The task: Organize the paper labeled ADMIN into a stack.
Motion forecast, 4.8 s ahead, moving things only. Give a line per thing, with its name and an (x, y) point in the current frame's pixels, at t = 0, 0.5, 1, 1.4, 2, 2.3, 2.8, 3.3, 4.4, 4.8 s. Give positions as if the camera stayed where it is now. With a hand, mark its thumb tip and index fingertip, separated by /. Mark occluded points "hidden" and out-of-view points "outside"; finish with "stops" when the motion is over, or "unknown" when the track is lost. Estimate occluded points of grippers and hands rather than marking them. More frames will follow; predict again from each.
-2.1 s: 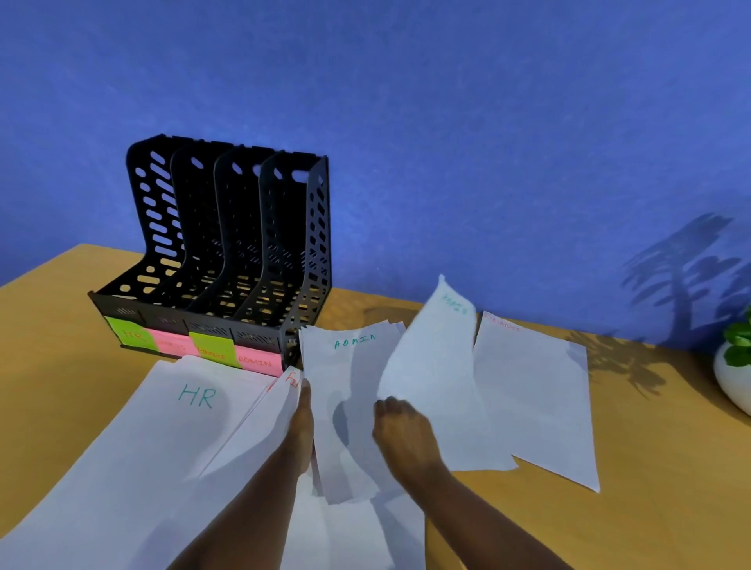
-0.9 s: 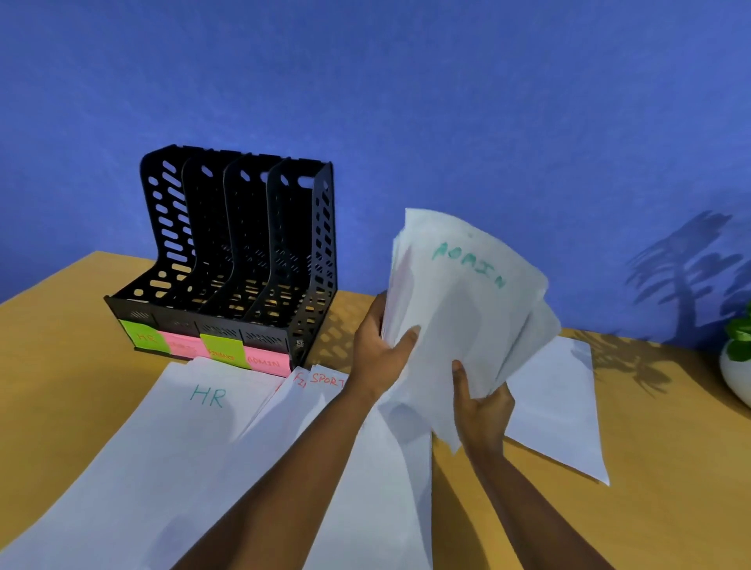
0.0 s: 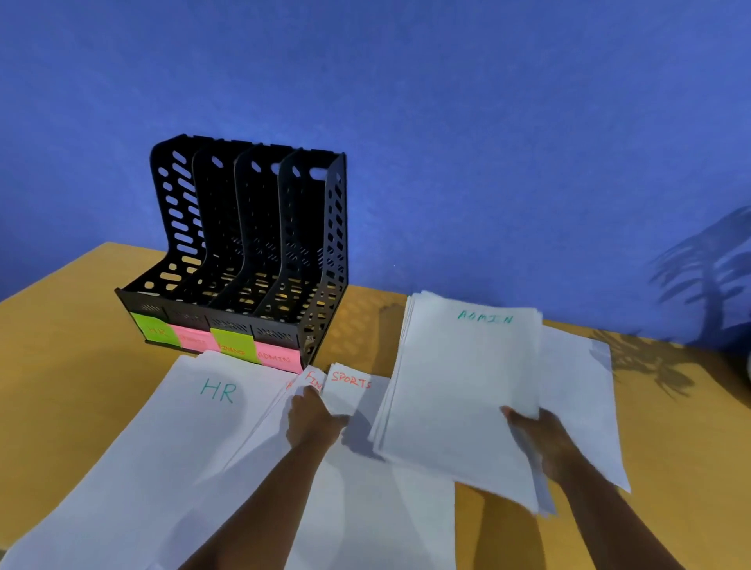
paper stack labeled ADMIN: (464, 397) (475, 446) (458, 471) (456, 471) (469, 495) stops
single sheet labeled FINANCE: (575, 394) (575, 394) (575, 394) (575, 394) (575, 394) (570, 394) (593, 347) (469, 318) hidden hidden
paper stack labeled SPORTS: (375, 499) (359, 508) (347, 531) stops
paper stack labeled FINANCE: (261, 452) (261, 452) (261, 452) (261, 452) (261, 452) (261, 452) (277, 481) (270, 450) (298, 480) (311, 488)
left hand: (351, 414)/(314, 394) (379, 441)/(369, 427) (307, 413)/(281, 400) (290, 422)/(262, 421) (273, 416)/(248, 412) (304, 402)/(296, 393) (331, 408)/(339, 408) (337, 340)/(380, 365) (252, 421)/(240, 403) (305, 418)/(302, 388)
right hand: (504, 412)/(506, 417) (522, 473)/(526, 471) (506, 491)/(534, 460) (507, 509)/(521, 479) (584, 429)/(636, 439) (567, 448)/(635, 471) (634, 356)/(632, 352) (515, 364)/(531, 357) (484, 427)/(484, 425) (490, 469)/(559, 463)

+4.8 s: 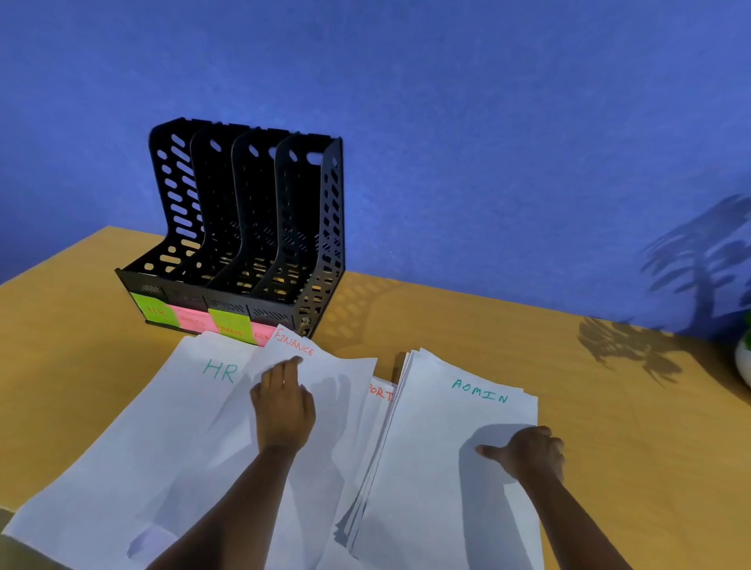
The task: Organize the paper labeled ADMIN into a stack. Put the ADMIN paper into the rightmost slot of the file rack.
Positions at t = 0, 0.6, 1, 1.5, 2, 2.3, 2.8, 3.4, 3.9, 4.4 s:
paper stack labeled ADMIN: (455, 470) (482, 436) (472, 351) (448, 322) (416, 281) (385, 208) (281, 175) (294, 213) (281, 235) (279, 238)
paper stack labeled FINANCE: (305, 464) (268, 436) (304, 448) stops
left hand: (298, 396)/(296, 367) (365, 377)/(367, 370) (416, 328)/(404, 321) (412, 314)/(400, 302) (338, 278)/(338, 276) (243, 333)/(236, 283) (232, 340)/(230, 282) (246, 348)/(233, 285) (243, 348)/(232, 284) (242, 339)/(232, 286)
right hand: (477, 447)/(544, 442) (526, 393)/(535, 382) (519, 316)/(524, 303) (474, 336)/(486, 316) (466, 288)/(491, 314) (420, 226)/(431, 250) (324, 213)/(320, 177) (313, 259)/(320, 235) (278, 295)/(312, 275) (419, 396)/(448, 402)

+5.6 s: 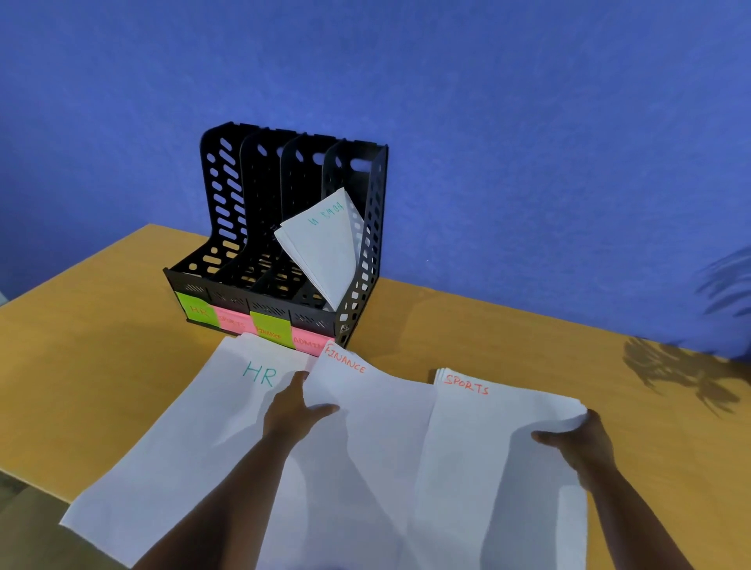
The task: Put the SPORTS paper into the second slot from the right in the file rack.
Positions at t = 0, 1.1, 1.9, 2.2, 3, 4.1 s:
paper stack labeled SPORTS: (499, 476) (522, 377) (460, 348) (445, 325) (398, 329) (267, 191)
paper stack labeled FINANCE: (350, 464) (379, 454) (387, 442) stops
left hand: (338, 404)/(309, 378) (341, 399)/(330, 391) (400, 315)/(395, 304) (412, 319)/(401, 293) (344, 286)/(342, 279) (222, 330)/(201, 274)
right hand: (530, 438)/(569, 419) (583, 329)/(590, 319) (509, 298)/(520, 290) (470, 342)/(467, 331) (433, 334)/(449, 357) (291, 193)/(288, 170)

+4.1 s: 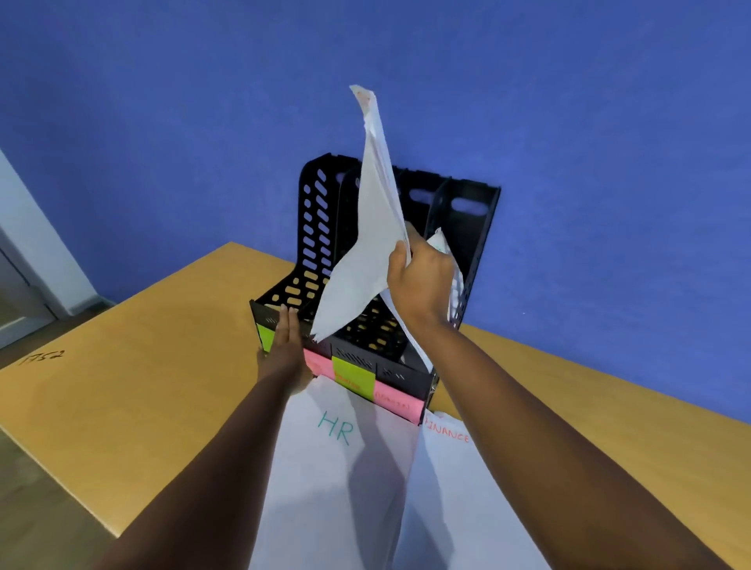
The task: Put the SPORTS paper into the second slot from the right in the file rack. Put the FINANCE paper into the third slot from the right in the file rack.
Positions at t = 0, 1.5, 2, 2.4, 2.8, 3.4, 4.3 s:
paper stack labeled SPORTS: (375, 235) (331, 268) stops
paper stack labeled FINANCE: (458, 511) (458, 511) (458, 511) (458, 511) (471, 542) (525, 473) (540, 364)
left hand: (301, 372)/(286, 310) (290, 378)/(287, 307) (325, 385)/(329, 368) (417, 523)/(394, 541) (420, 540)/(400, 538) (509, 442)/(488, 412) (529, 397)/(511, 368)
right hand: (406, 241)/(403, 215) (344, 312)/(350, 292) (527, 420)/(527, 410) (536, 522)/(579, 534) (533, 558)/(543, 547) (617, 483)/(609, 465) (625, 441)/(611, 422)

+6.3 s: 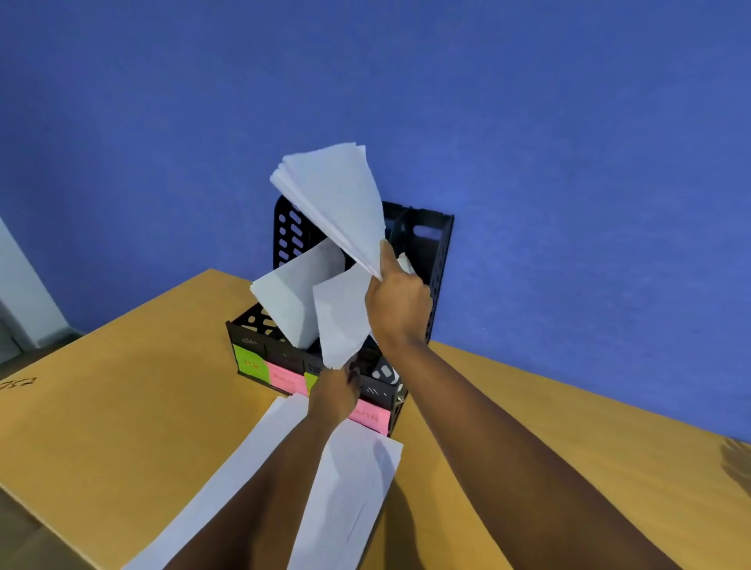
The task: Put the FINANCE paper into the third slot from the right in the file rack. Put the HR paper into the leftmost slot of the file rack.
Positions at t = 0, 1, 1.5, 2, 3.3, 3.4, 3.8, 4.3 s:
paper stack labeled FINANCE: (350, 253) (343, 221) (350, 264) (335, 276) (331, 295) stops
paper stack labeled HR: (329, 499) (329, 499) (329, 499) (329, 499) (329, 499) (329, 499) (308, 524) (360, 550)
left hand: (350, 372)/(348, 366) (298, 369)/(297, 336) (301, 371)/(297, 337) (297, 368)/(297, 336) (300, 378)/(298, 362) (272, 417)/(263, 402) (283, 461)/(239, 455) (345, 482)/(313, 464)
right hand: (386, 274)/(387, 232) (371, 269)/(366, 220) (344, 330)/(383, 281) (318, 333)/(352, 308) (413, 431)/(398, 442) (408, 462)/(403, 471) (355, 504)/(385, 495) (409, 539)/(416, 516)

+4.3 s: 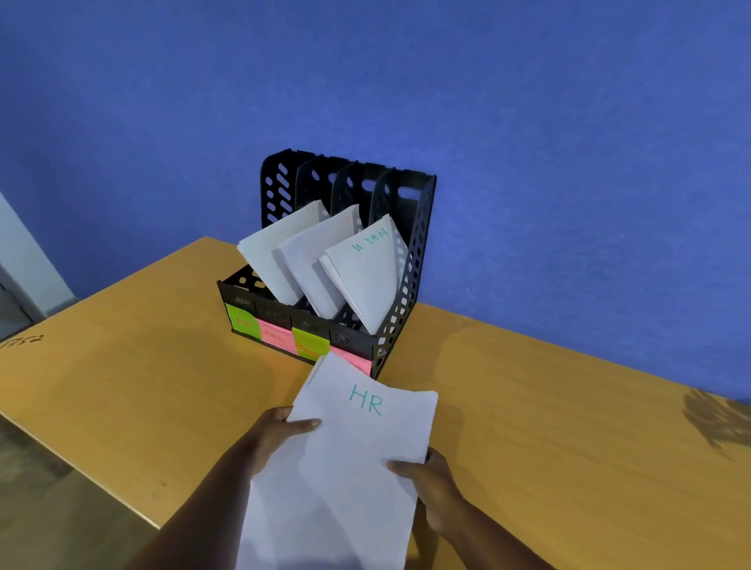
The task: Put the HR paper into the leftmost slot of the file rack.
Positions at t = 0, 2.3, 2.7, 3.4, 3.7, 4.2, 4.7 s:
paper stack labeled HR: (338, 476) (305, 214) (220, 223) (243, 204) (267, 210) (247, 223) (257, 221)
right hand: (383, 468)/(392, 450) (336, 216)/(347, 217) (250, 209)/(251, 186) (270, 232)/(273, 196) (264, 266)/(281, 231) (247, 286)/(260, 285) (258, 311)/(261, 295)

